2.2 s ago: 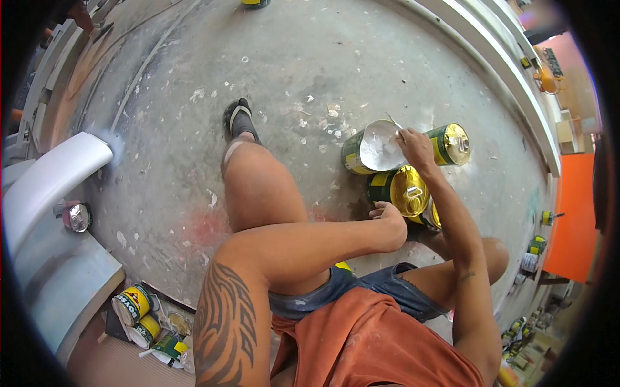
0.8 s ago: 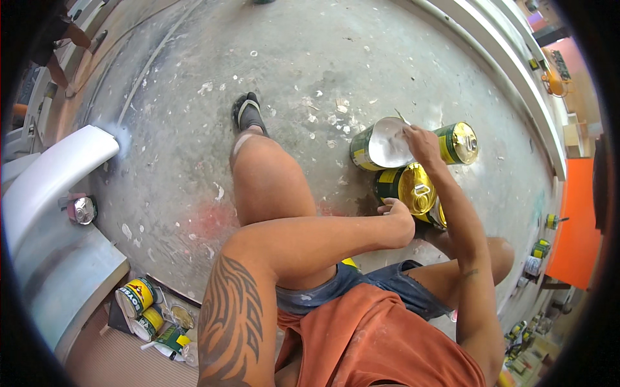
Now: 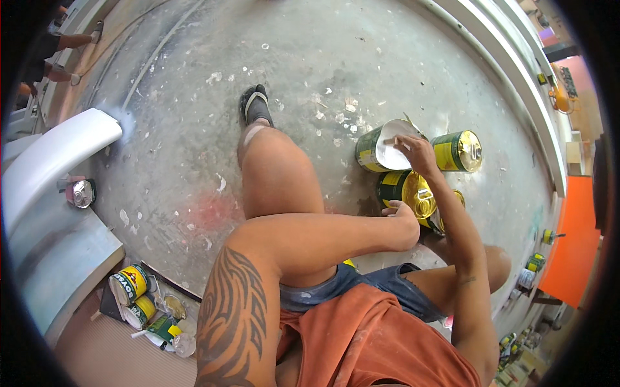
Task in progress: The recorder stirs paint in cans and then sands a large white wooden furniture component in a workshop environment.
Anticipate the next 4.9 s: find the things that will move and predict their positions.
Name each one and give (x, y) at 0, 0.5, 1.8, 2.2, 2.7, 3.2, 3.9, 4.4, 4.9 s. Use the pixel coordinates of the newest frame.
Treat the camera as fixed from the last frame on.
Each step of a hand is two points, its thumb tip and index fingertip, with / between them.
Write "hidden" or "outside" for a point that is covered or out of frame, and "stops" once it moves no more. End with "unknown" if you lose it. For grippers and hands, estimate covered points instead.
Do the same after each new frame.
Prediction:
flat wooden stirring stick: (391, 141) (393, 139) (412, 148) (419, 134) (402, 151) (400, 143) (400, 146) (422, 154) (438, 148)
left hand: (389, 239)/(384, 231) (389, 240)/(384, 231) (385, 242)/(382, 232) (388, 243)/(384, 233) (383, 241)/(380, 231) (383, 242)/(381, 233) (380, 237)/(379, 230) (382, 232)/(380, 224) (382, 228)/(381, 223)
right hand: (400, 144)/(401, 140) (401, 143)/(399, 137) (414, 147)/(416, 145) (439, 135)/(440, 134) (408, 150)/(408, 147) (405, 147)/(407, 141) (403, 151)/(405, 145) (440, 153)/(443, 149) (463, 152)/(465, 146)

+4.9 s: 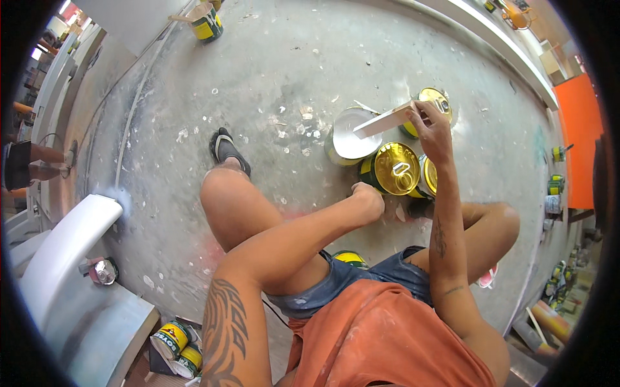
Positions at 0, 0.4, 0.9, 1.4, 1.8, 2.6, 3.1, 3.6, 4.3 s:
flat wooden stirring stick: (385, 120) (391, 117) (397, 111) (396, 112) (395, 114) (393, 115) (396, 118) stops
right hand: (410, 112)/(412, 106) (422, 107)/(420, 102) (438, 102)/(431, 99) (437, 102)/(430, 98) (435, 103)/(429, 98) (432, 103)/(426, 100) (439, 108)/(433, 109) (443, 110)/(436, 111) (442, 113)/(436, 114)

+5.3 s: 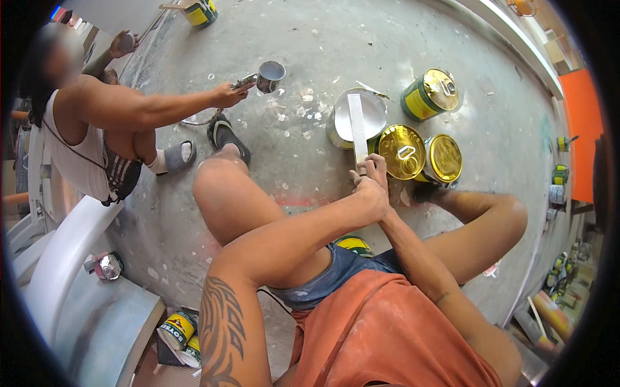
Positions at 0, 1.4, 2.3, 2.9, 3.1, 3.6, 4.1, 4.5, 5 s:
flat wooden stirring stick: (358, 130) (372, 165) (371, 147) (384, 166) (383, 138) (385, 169) (461, 138) (447, 152) (434, 158)
left hand: (376, 186)/(378, 167) (373, 231)/(373, 225) (368, 235)/(370, 229) unknown
right hand: (358, 174)/(366, 165) (375, 212)/(381, 202) (373, 181)/(377, 175) (400, 199)/(395, 192) (400, 171)/(388, 165) (408, 196)/(397, 192) (460, 168)/(454, 163) (442, 176)/(438, 172) (398, 153)/(395, 143)

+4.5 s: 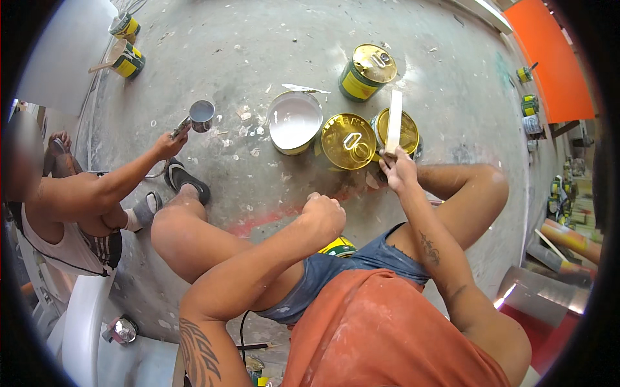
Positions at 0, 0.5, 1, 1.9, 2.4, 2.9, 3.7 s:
flat wooden stirring stick: (394, 123) (382, 136) stops
open green and yellow can of white paint: (294, 122) (294, 122) (294, 122) (294, 122) (291, 125) (275, 107) (252, 103)
left hand: (332, 224)/(330, 221) (326, 230)/(326, 225) (331, 233)/(325, 222) (338, 236)/(334, 221) (338, 214)/(333, 202) (334, 195)/(326, 190) (267, 127)/(268, 127)
right hand: (397, 148)/(392, 146) (337, 145)/(332, 136) (310, 99)/(308, 93) (303, 95)/(305, 91) (306, 92)/(309, 94) (296, 84)/(307, 85) (275, 70)/(287, 74)

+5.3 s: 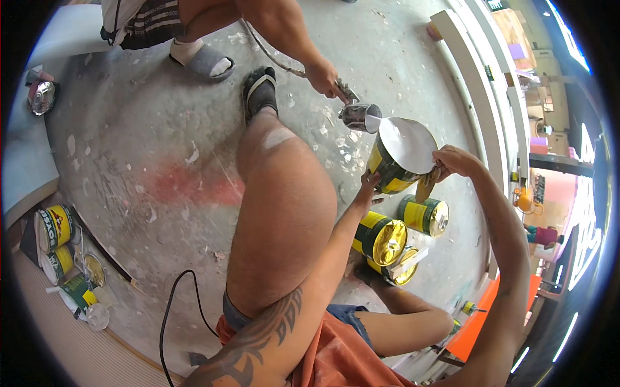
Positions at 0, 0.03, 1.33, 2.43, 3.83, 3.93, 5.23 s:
open green and yellow can of white paint: (401, 155) (401, 155) (403, 151) (403, 150) (392, 176) stops
left hand: (378, 173)/(370, 171) (378, 173)/(370, 171) (381, 170)/(373, 169) (379, 169)/(373, 169) (371, 215)/(353, 207) (379, 212)/(366, 193) (358, 261)/(360, 242)
right hand: (433, 156)/(432, 168) (434, 156)/(433, 168) (438, 150)/(437, 165) (437, 148)/(437, 163) (411, 244)/(414, 238) (420, 272)/(421, 267) (412, 286)/(412, 282)

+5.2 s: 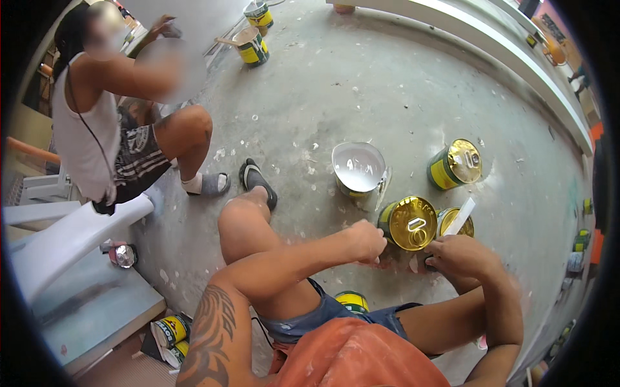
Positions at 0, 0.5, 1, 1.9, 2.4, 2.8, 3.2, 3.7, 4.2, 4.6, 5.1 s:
left hand: (373, 263)/(371, 246) (373, 258)/(372, 243) (373, 264)/(370, 249) (360, 283)/(366, 267) (362, 281)/(366, 264) (364, 280)/(369, 264) (367, 276)/(373, 262) (366, 264)/(373, 246) (378, 262)/(383, 246) (376, 261)/(379, 246) (371, 247)/(372, 230)
right hand: (430, 264)/(435, 258) (436, 261)/(440, 257) (429, 246)/(433, 237) (336, 167)/(354, 148) (337, 164)/(352, 151) (339, 163)/(353, 151) (340, 163)/(351, 153) (338, 163)/(352, 149) (425, 177)/(432, 176) (482, 179)/(482, 186) (481, 193)/(477, 190)

